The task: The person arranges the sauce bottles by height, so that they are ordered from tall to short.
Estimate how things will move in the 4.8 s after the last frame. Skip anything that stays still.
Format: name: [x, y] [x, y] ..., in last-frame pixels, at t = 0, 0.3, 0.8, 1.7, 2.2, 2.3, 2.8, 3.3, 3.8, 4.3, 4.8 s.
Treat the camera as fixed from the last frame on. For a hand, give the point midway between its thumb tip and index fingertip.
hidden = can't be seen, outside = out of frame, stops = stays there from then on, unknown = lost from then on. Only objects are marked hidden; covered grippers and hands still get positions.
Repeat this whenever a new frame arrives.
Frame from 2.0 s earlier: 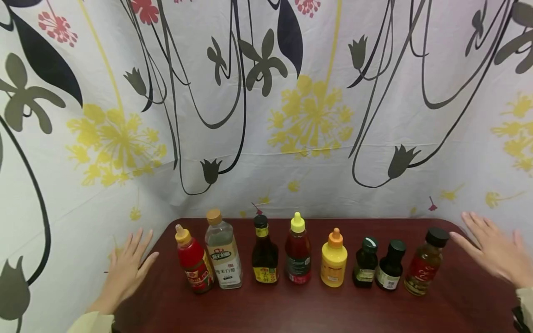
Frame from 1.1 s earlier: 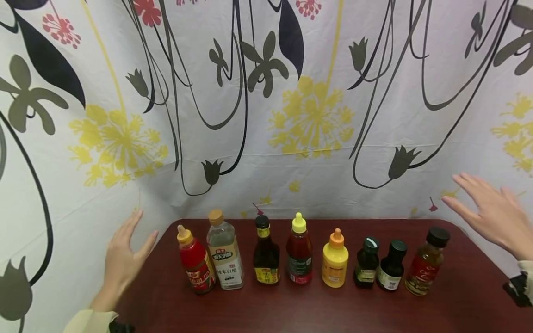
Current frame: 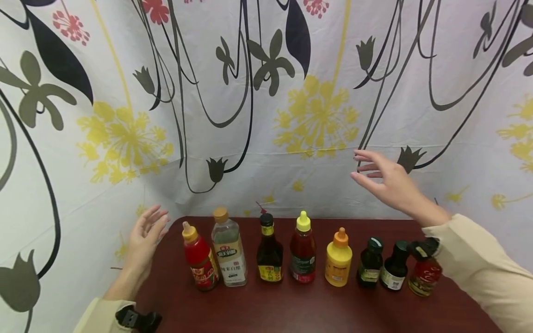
clear vinegar bottle with tan cap: [229, 251] [229, 251] [229, 251] [229, 251] [228, 250] [228, 250] [228, 250] [227, 239] [225, 219] stops
left hand: [168, 211] [172, 212] [179, 215] [198, 222] [203, 226] stops
right hand: [357, 163] [315, 168] [265, 188] [227, 209] [221, 215] [220, 215] [219, 216] [217, 204] [218, 184] [218, 189] [218, 188]

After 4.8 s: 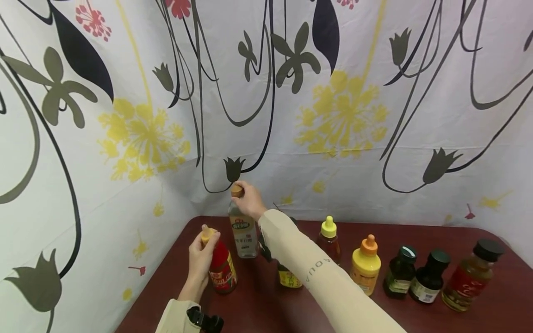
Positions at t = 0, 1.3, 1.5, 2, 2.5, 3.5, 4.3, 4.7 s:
red squeeze bottle with orange cap: [221, 266] [223, 269] [223, 269] [224, 270] [225, 271] [226, 265] [264, 251] [277, 243]
dark red sauce bottle with yellow nozzle: [329, 244] [329, 244] [329, 244] [329, 244] [333, 265] stops
left hand: [222, 232] [221, 232] [222, 231] [222, 232] [221, 231] [222, 224] [264, 211] [278, 208]
right hand: [238, 190] [278, 152] [298, 164] [329, 201] [326, 228] stops

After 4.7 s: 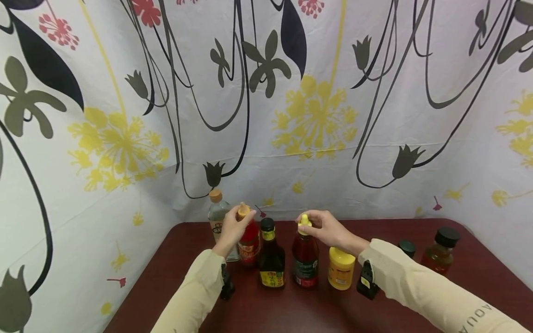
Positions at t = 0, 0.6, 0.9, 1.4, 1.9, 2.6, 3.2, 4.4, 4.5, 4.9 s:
red squeeze bottle with orange cap: [248, 240] [252, 237] [252, 236] [251, 236] [247, 224] stops
dark red sauce bottle with yellow nozzle: [305, 256] [304, 255] [304, 256] [305, 256] [306, 257] [306, 257] [306, 258] [305, 257] [306, 257] [304, 239]
left hand: [256, 209] [260, 205] [258, 203] [256, 199] [254, 191] [263, 195] [280, 224] stops
right hand: [302, 225] [301, 225] [302, 226] [302, 226] [302, 226] [302, 227] [302, 227] [303, 230] [303, 230] [300, 213]

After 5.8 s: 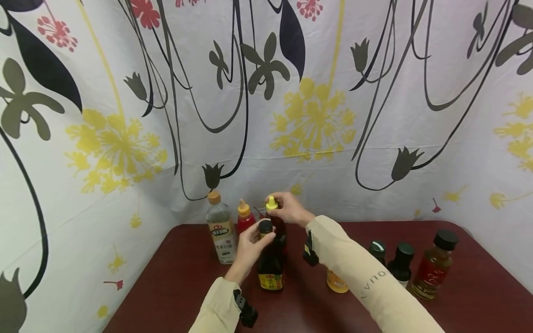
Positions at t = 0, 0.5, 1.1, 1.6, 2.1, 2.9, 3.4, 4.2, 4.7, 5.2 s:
oil bottle with red label and black cap: [433, 266] [433, 266] [433, 266] [433, 266] [433, 266] [433, 266] [448, 273] [446, 270] [446, 270] [453, 271]
right hand: [271, 208] [267, 207] [270, 202] [286, 180] [321, 166] [432, 195] [437, 236] stops

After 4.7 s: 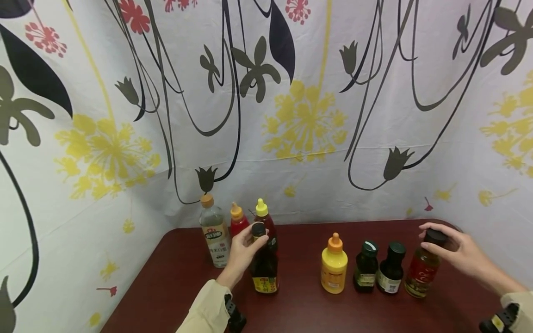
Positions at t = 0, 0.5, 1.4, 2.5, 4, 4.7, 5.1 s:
dark soy sauce bottle with yellow label: [264, 264] [265, 263] [291, 244] [294, 239] stops
oil bottle with red label and black cap: [423, 266] [428, 267] [430, 269] [428, 265] [400, 220] [331, 222] [322, 233]
left hand: [269, 231] [272, 229] [302, 211] [302, 207] stops
right hand: [426, 236] [425, 236] [425, 235] [426, 236] [392, 188] [325, 200] [316, 212]

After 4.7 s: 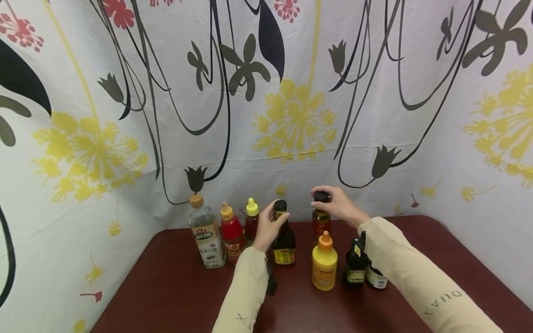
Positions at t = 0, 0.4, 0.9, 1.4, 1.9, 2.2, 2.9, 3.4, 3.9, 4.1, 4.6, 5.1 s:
oil bottle with red label and black cap: [321, 221] [312, 232] [311, 234] [312, 236] [314, 238] [319, 229] stops
yellow mustard bottle with orange cap: [324, 263] [324, 263] [324, 263] [324, 263] [324, 263] [324, 263] [324, 263] [326, 265] [325, 265] [325, 265] [336, 254] [336, 243]
left hand: [291, 206] [290, 206] [291, 205] [291, 205] [292, 205] [292, 197] [322, 213] [337, 239] [334, 242] [335, 241] [344, 230] [346, 223]
right hand: [316, 198] [307, 210] [305, 213] [305, 214] [310, 207] [320, 197] [366, 196] [387, 227] [385, 243] stops

